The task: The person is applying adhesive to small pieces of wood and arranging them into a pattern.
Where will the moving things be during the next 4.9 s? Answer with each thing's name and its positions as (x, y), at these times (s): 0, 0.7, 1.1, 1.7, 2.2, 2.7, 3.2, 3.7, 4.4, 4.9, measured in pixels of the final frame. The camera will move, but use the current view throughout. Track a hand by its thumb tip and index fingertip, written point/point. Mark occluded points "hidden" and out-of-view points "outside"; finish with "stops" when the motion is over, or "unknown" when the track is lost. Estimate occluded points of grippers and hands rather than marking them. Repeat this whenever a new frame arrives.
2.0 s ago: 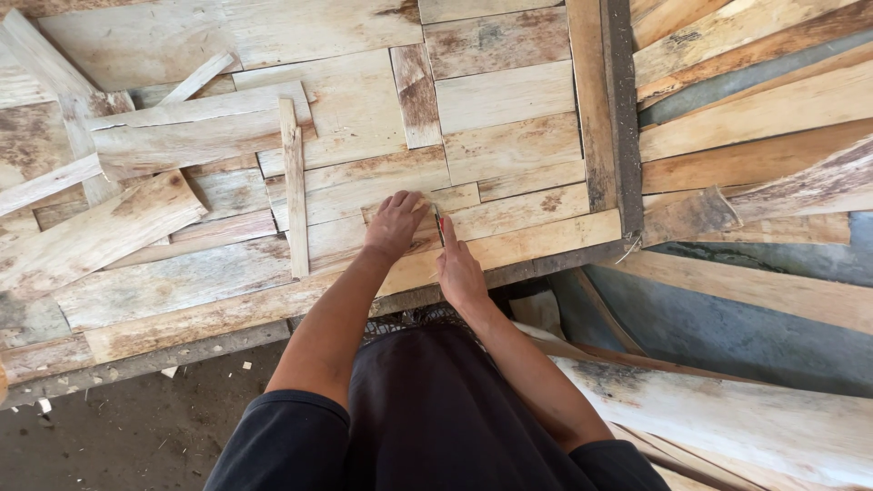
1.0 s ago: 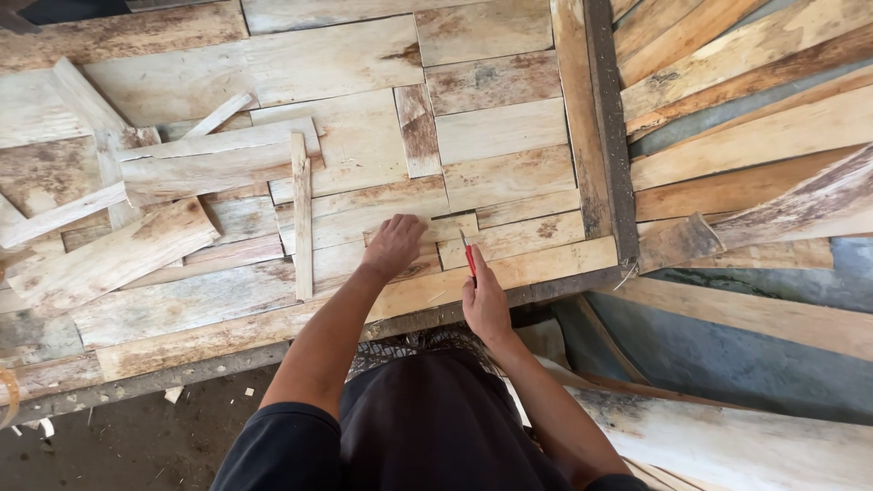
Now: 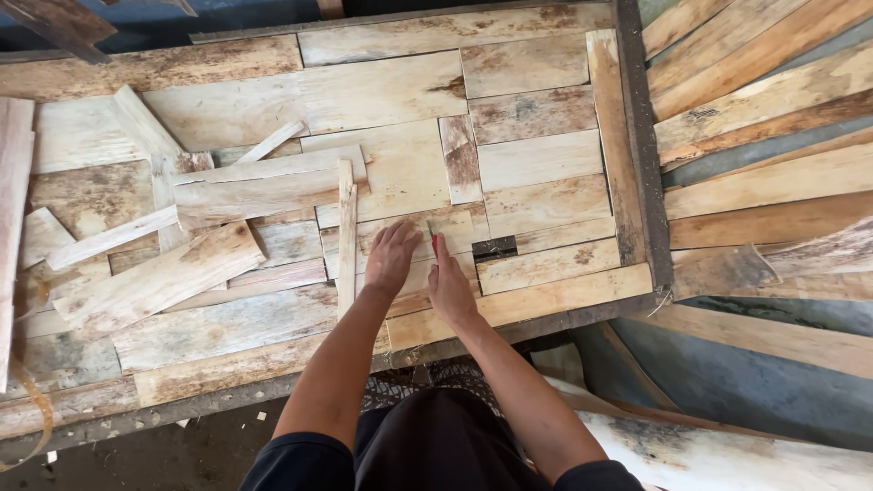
red utility knife: (434, 241) (433, 239) (434, 244) (439, 250) (433, 239) (432, 239) (439, 260) (433, 237) stops
right hand: (433, 268)/(446, 234) (431, 270)/(441, 232) (430, 276)/(440, 239) (438, 278)/(448, 243) (432, 265)/(444, 231) (433, 265)/(443, 230) (439, 285)/(449, 250) (434, 260)/(442, 225) stops

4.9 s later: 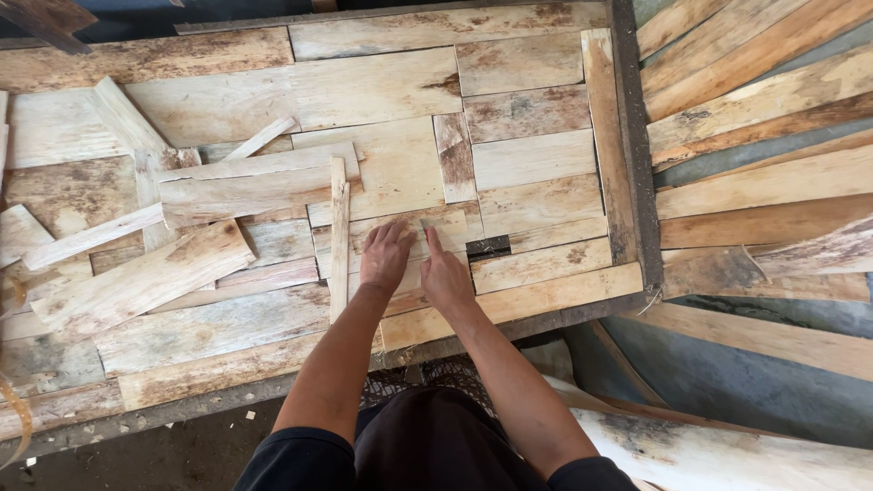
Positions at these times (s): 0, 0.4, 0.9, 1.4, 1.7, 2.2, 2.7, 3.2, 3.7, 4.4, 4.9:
red utility knife: (427, 237) (433, 257) (464, 218) (461, 203) (507, 207) (530, 238) (532, 238) (531, 243) stops
small pale veneer patch: (447, 224) (447, 221) (445, 222) (438, 222) (469, 221) (497, 256) stops
short mottled veneer offcut: (411, 229) (411, 227) (363, 234) stops
left hand: (407, 246)/(414, 234) (407, 244)/(414, 232) (406, 243)/(413, 233) (404, 243)/(412, 232) (406, 241)/(412, 233) (466, 272)/(464, 255) (484, 276)/(480, 249) stops
right hand: (425, 261)/(436, 225) (430, 283)/(440, 247) (454, 227)/(465, 219) (449, 212)/(461, 206) (488, 217)/(500, 211) (516, 250)/(525, 238) (521, 248)/(531, 236) (521, 253)/(531, 241) stops

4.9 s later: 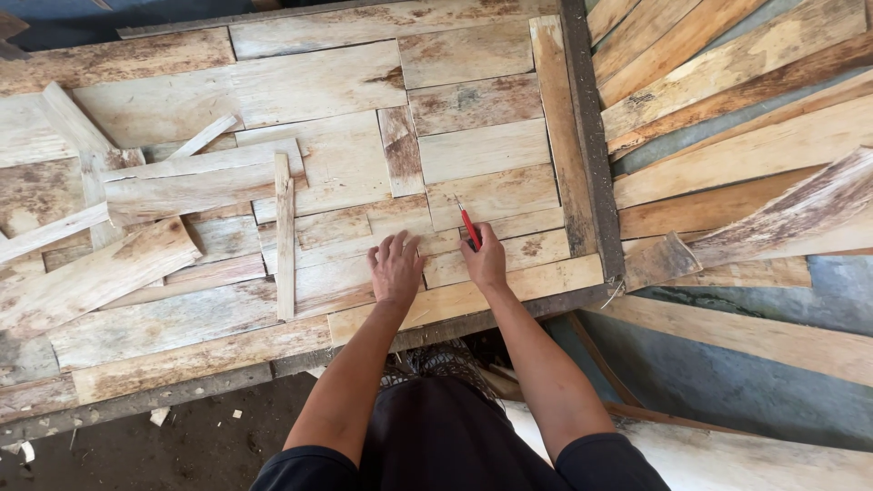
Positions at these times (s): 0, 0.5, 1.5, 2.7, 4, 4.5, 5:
red utility knife: (471, 229) (478, 269) (469, 279) (533, 241) (349, 239) (323, 232) (358, 212)
narrow cream veneer strip: (285, 236) (285, 236) (285, 236) (285, 236) (296, 227) (281, 231) (237, 232)
left hand: (423, 260)/(417, 239) (420, 260)/(420, 243) (425, 264)/(425, 243) (448, 282)/(444, 246) (305, 269)/(271, 253) (255, 264)/(252, 261) (209, 271)/(210, 271)
right hand: (459, 240)/(471, 228) (478, 276)/(480, 258) (473, 288)/(472, 269) (527, 249)/(534, 233) (362, 247)/(365, 230) (339, 241)/(339, 225) (361, 224)/(376, 196)

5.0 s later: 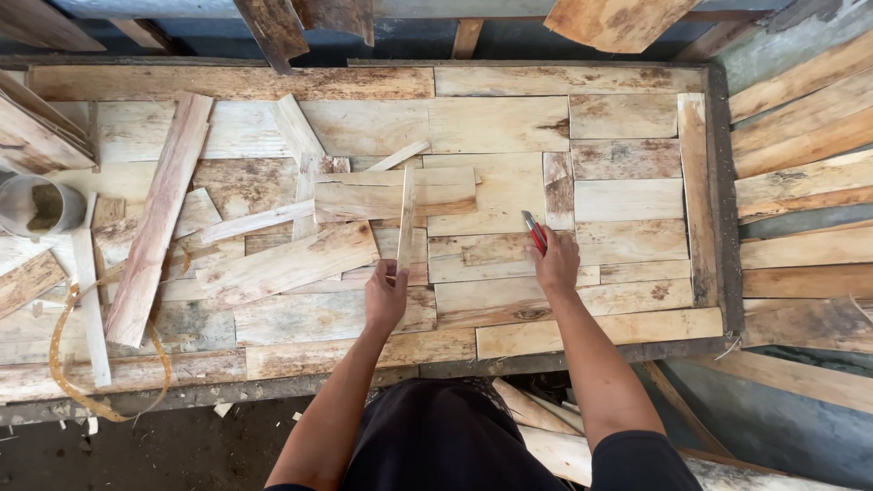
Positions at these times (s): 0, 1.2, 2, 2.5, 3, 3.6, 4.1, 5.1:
short mottled veneer offcut: (491, 251) (412, 258) (416, 264) (426, 233) (465, 222) (298, 218) hidden hidden
narrow cream veneer strip: (405, 239) (342, 249) (321, 251) (304, 254) (250, 236) hidden hidden hidden
wide brown-edged veneer piece: (289, 263) (289, 263) (289, 263) (307, 273) (263, 243) hidden hidden hidden
broad pale veneer pieces: (393, 194) (393, 194) (393, 194) (387, 207) (420, 194) (254, 248) (231, 261) (228, 252)
narrow whitish veneer strip: (255, 221) (255, 221) (255, 221) (255, 221) (255, 221) (255, 221) (334, 222) (312, 250)
left hand: (405, 269)/(399, 269) (314, 280)/(309, 274) (307, 266)/(313, 244) (286, 268)/(290, 270) (248, 253)/(265, 241) (275, 243)/(285, 234) (236, 261)/(246, 257) (237, 255)/(235, 243)
right hand: (526, 248)/(545, 225) (413, 263)/(409, 265) (404, 268)/(401, 263) (416, 231)/(414, 226) (440, 221)/(461, 216) (280, 243)/(288, 217) (276, 242)/(269, 224) (300, 248)/(304, 234)

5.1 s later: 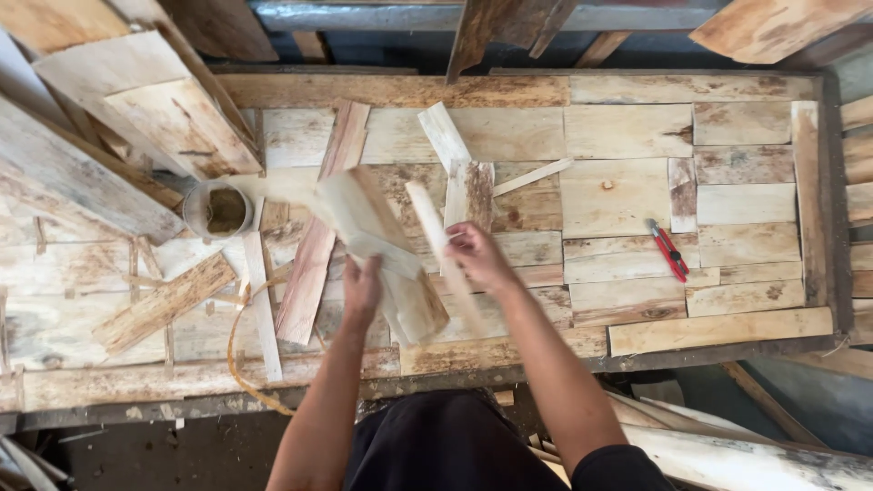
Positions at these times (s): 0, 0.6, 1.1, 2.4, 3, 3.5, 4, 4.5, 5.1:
broad pale veneer pieces: (381, 254) (452, 229) (459, 221) (390, 281) (135, 372) (73, 386) outside stops
thin pale veneer stick: (532, 176) (532, 176) (530, 157) (451, 172) (183, 209) (7, 245) stops
short white veneer slat: (445, 136) (445, 136) (455, 123) (331, 179) (21, 310) outside outside stops
dark-stained white veneer piece: (471, 198) (482, 198) (488, 188) (414, 232) (167, 309) (66, 351) hidden hidden hidden
long pinkish veneer strip: (321, 224) (321, 224) (321, 224) (321, 224) (321, 224) (321, 224) (336, 229) (59, 244) (35, 318)
left hand: (376, 256)/(371, 244) (441, 223)/(443, 219) (448, 213)/(449, 209) (389, 271)/(386, 264) (183, 361)/(176, 346) (85, 394)/(85, 386) (107, 325)/(60, 328) (179, 339)/(172, 330) (98, 345)/(60, 347)
right hand: (445, 250)/(446, 236) (488, 208)/(507, 203) (480, 202)/(488, 205) (400, 271)/(407, 241) (159, 361)/(177, 298) (212, 325)/(216, 303) (331, 287)/(354, 272) (176, 336)/(180, 328) (259, 274)/(259, 263)

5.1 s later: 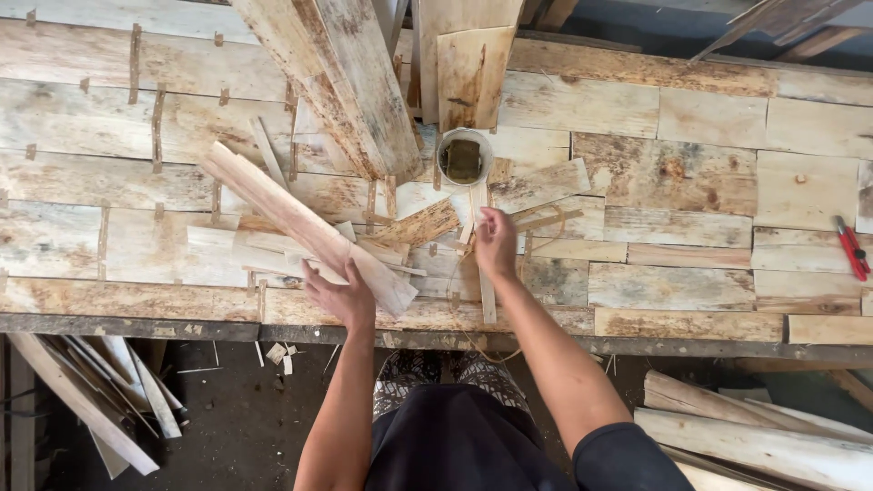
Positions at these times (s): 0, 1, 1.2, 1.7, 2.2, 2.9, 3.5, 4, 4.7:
long pinkish veneer strip: (307, 228) (289, 216) stops
brown mottled veneer piece: (420, 225) (443, 229) (442, 239) (428, 187) (356, 185) (323, 232) stops
short tan veneer rectangle: (542, 185) (525, 157) (513, 163) (496, 195) (368, 218) (351, 235) stops
long thin white veneer strip: (486, 280) (486, 280) (486, 280) (486, 280) (486, 280) (486, 280) (602, 198) (658, 179) (656, 185)
curled brown paper tape: (498, 359) (498, 359) (498, 359) (498, 359) (498, 359) (542, 265) (576, 253) (588, 246) (581, 211)
small bunch of veneer scraps: hidden (505, 214) (505, 214) (505, 214) (505, 214) (505, 214) (509, 198) (507, 189) (508, 173)
left hand: (348, 262)/(313, 258) (436, 249)/(426, 223) (434, 247)/(427, 229) (418, 189)/(416, 184) (366, 228)/(352, 212) (452, 234)/(446, 223) (484, 213)/(473, 206) (504, 233)/(469, 195) (501, 210)/(497, 207)
right hand: (480, 221)/(480, 210) (528, 170)/(528, 169) (521, 174)/(521, 172) (513, 182)/(502, 178) (385, 212)/(386, 199) (496, 246)/(494, 231) (632, 193)/(629, 193) (598, 233)/(590, 235) (633, 193)/(622, 190)

